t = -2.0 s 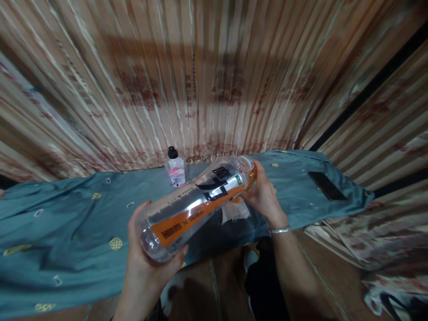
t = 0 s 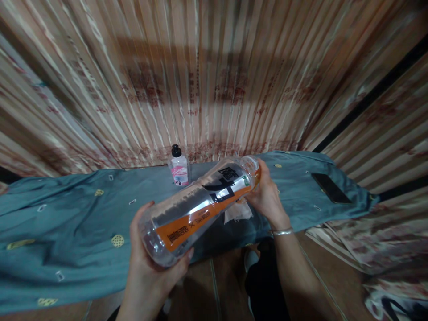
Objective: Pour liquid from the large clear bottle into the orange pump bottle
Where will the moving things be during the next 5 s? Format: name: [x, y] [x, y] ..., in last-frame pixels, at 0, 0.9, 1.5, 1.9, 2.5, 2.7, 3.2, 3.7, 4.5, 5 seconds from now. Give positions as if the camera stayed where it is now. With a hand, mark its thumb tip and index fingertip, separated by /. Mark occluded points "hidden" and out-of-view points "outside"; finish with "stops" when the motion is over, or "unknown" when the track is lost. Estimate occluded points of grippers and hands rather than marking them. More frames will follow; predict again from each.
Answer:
left hand: [191, 241]/[153, 205] [192, 243]/[153, 205] [191, 244]/[153, 205] [192, 245]/[151, 206] [191, 250]/[150, 204] [190, 246]/[149, 204] [192, 246]/[146, 203] [191, 244]/[143, 202] [193, 244]/[148, 203] [193, 242]/[150, 203]

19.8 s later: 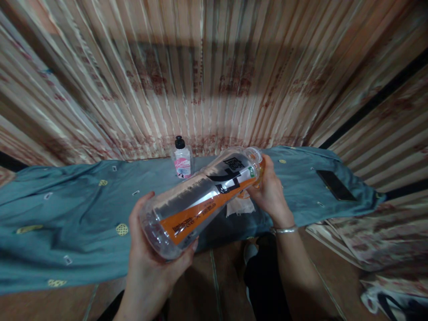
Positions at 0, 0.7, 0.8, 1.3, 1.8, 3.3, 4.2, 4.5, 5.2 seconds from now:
left hand: [197, 235]/[155, 194] [200, 239]/[158, 195] [197, 236]/[155, 194] [198, 238]/[157, 194] [197, 236]/[156, 192] [202, 240]/[155, 195] [204, 242]/[157, 198] [204, 242]/[158, 198] [202, 247]/[159, 198]

